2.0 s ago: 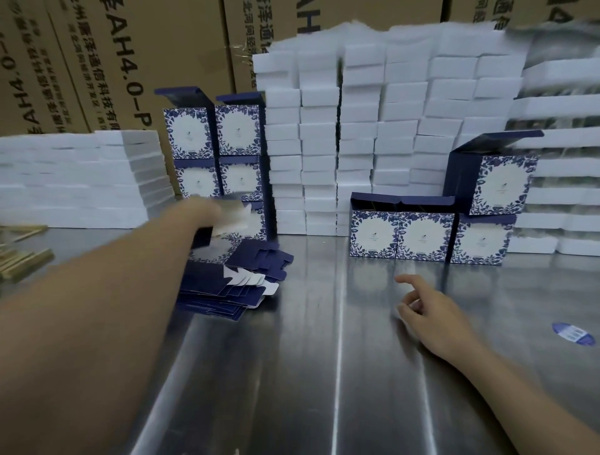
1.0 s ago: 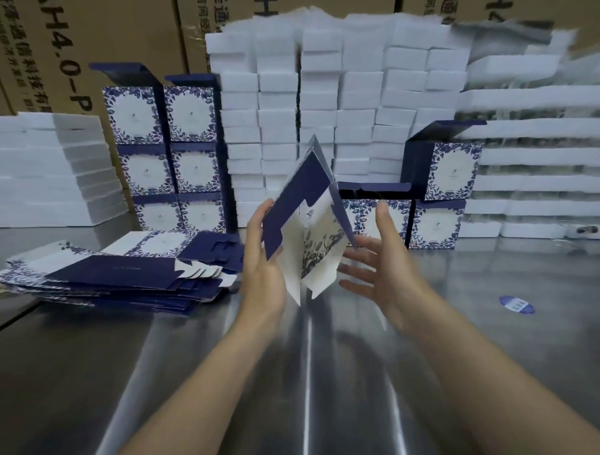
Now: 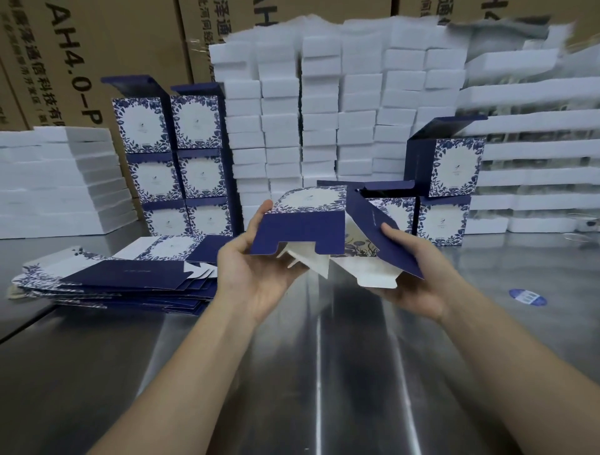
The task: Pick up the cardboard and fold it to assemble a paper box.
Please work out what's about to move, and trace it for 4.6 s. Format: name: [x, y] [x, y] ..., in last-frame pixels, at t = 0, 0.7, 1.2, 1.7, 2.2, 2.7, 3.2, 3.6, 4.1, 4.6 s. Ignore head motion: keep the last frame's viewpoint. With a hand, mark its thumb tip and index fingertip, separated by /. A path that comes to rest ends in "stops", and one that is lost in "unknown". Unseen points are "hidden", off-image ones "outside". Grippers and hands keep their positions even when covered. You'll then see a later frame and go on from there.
navy floral paper box: [337, 233] [326, 242] [322, 238] [316, 244] [325, 233] [321, 247] [332, 262] [335, 286] [335, 306] [325, 285]
left hand: [273, 238]/[276, 203] [307, 255]/[300, 243] [293, 239]/[298, 235] [273, 238]/[284, 248] [264, 232]/[279, 248] [264, 235]/[278, 253] [270, 241]/[285, 252] [275, 247]/[283, 258] [269, 242]/[278, 265] [255, 233]/[263, 251]
right hand: [375, 228]/[358, 234] [355, 246]/[346, 249] [370, 227]/[352, 231] [373, 240]/[363, 253] [387, 239]/[378, 241] [375, 242]/[364, 249] [383, 238]/[368, 252] [387, 240]/[369, 253] [378, 246]/[360, 263] [379, 245]/[360, 264]

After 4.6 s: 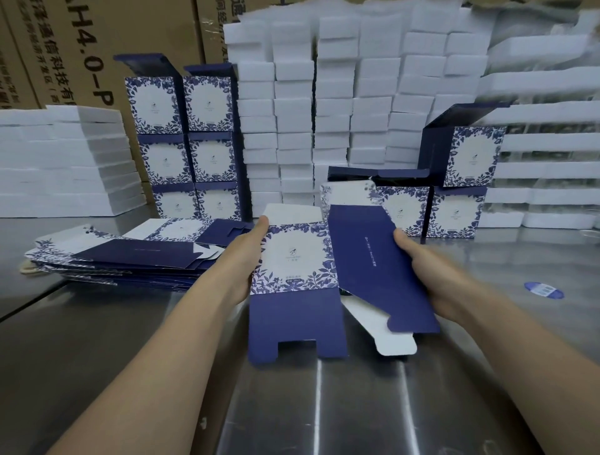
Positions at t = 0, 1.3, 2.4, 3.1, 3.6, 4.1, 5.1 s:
navy floral paper box: [336, 270] [333, 235] [326, 198] [323, 193] [339, 197] [354, 241] [355, 205]
left hand: [266, 215]/[273, 235] [268, 215]/[283, 230] [312, 197]/[270, 156] [286, 192]/[268, 134] [292, 216]/[316, 169] [320, 218]/[342, 180] [295, 262]/[290, 244]
right hand: [393, 231]/[372, 250] [396, 228]/[377, 243] [354, 218]/[379, 172] [381, 209]/[393, 156] [377, 217]/[370, 184] [369, 220]/[377, 196] [361, 229]/[365, 252]

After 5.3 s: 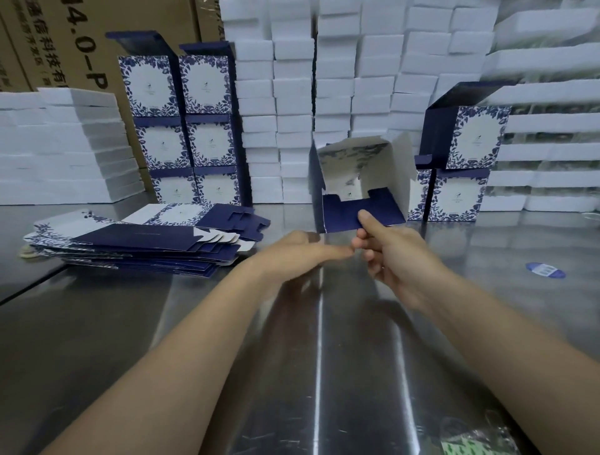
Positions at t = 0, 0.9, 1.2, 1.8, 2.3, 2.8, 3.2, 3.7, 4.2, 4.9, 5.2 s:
navy floral paper box: [363, 183] [362, 190] [360, 190] [365, 191] [359, 188] [361, 185] [363, 187] [350, 186] [336, 188] [345, 190] [338, 186]
left hand: [352, 254]/[340, 253] [344, 231]/[365, 251] [344, 227]/[361, 253] [342, 231]/[359, 255] [342, 231]/[358, 256] [344, 231]/[366, 252] [345, 230]/[371, 244] [345, 226]/[345, 252] [333, 236]/[335, 252] [320, 235]/[326, 244] [318, 233]/[326, 244]
right hand: [356, 211]/[356, 233] [343, 236]/[344, 247] [345, 234]/[348, 246] [356, 233]/[345, 244] [359, 233]/[347, 247] [366, 229]/[352, 247] [374, 228]/[359, 249] [381, 225]/[365, 240] [372, 228]/[357, 243] [374, 229]/[361, 242] [377, 228]/[365, 240]

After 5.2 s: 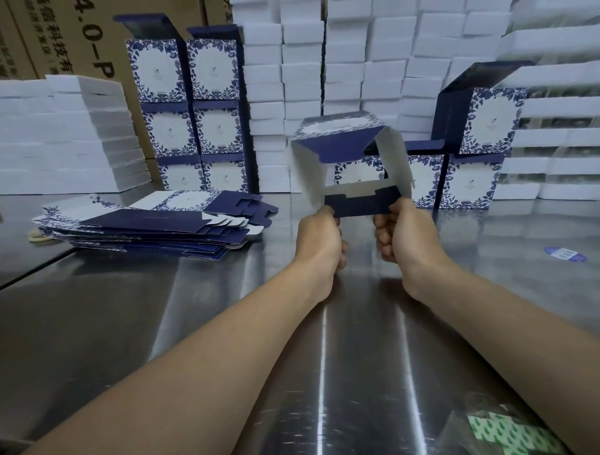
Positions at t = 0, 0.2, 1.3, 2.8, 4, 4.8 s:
navy floral paper box: [352, 164] [366, 166] [362, 170] [398, 157] [370, 159] [374, 153]
left hand: [330, 214]/[339, 224] [326, 213]/[336, 219] [331, 200]/[342, 224] [359, 208]/[354, 224] [337, 210]/[338, 226] [341, 204]/[323, 218]
right hand: [392, 209]/[379, 220] [384, 212]/[372, 230] [373, 186]/[388, 219] [367, 209]/[369, 224] [379, 211]/[381, 221] [375, 204]/[375, 216]

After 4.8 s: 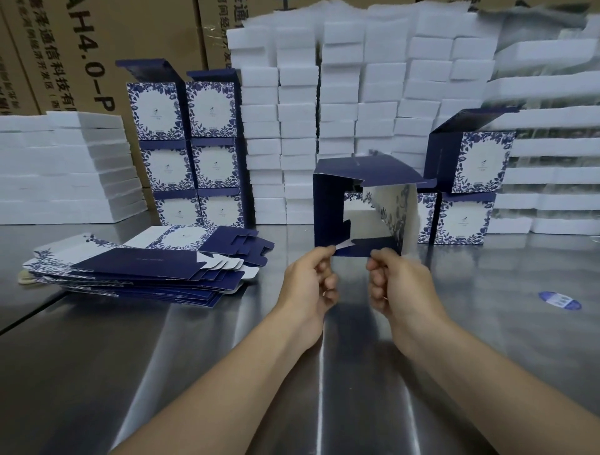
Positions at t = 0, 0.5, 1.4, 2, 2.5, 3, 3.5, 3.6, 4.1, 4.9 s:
navy floral paper box: [367, 205] [365, 207] [377, 194] [347, 211] [356, 244] [323, 235] [307, 199] [316, 199] [349, 191] [361, 193]
left hand: [336, 252]/[318, 271] [356, 258]/[351, 277] [345, 253]/[346, 270] [326, 232]/[299, 179] [314, 211]/[326, 195] [285, 230]/[286, 222] [296, 231]/[283, 235] [310, 228]/[295, 232] [334, 233]/[314, 234] [340, 249]/[342, 279]
right hand: [370, 254]/[370, 268] [367, 260]/[368, 276] [385, 250]/[382, 266] [408, 236]/[397, 252] [407, 215]/[393, 222] [373, 229]/[379, 203] [329, 264]/[336, 267] [342, 247]/[337, 254] [353, 242]/[347, 261] [359, 250]/[362, 273]

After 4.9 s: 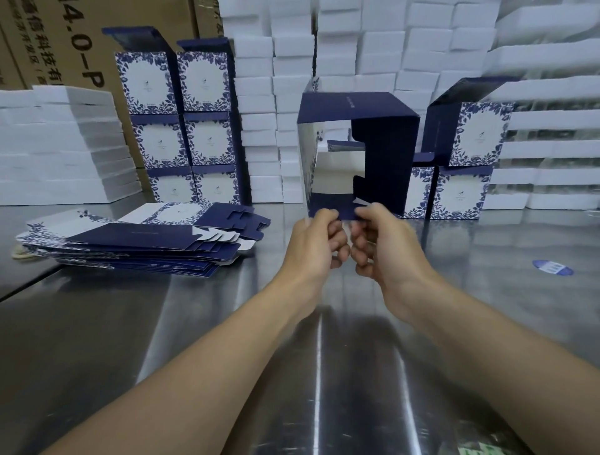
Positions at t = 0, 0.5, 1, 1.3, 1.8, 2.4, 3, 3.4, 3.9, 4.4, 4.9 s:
navy floral paper box: [356, 155] [344, 155] [330, 165] [333, 164] [333, 169] [364, 154] [358, 215] [344, 224] [346, 161] [345, 167] [371, 164]
left hand: [336, 215]/[337, 241] [316, 213]/[312, 231] [313, 214]/[309, 229] [319, 213]/[320, 232] [316, 213]/[315, 232] [333, 239]/[335, 216] [331, 186]/[322, 197] [311, 200]/[308, 195] [298, 227]/[325, 153] [333, 199]/[315, 165] [331, 194]/[299, 193]
right hand: [354, 215]/[357, 235] [371, 215]/[376, 230] [364, 217]/[366, 232] [359, 221]/[361, 235] [354, 225]/[354, 238] [379, 207]/[383, 226] [394, 181]/[424, 225] [370, 203]/[402, 232] [406, 212]/[376, 163] [360, 190]/[380, 195] [367, 201]/[356, 222]

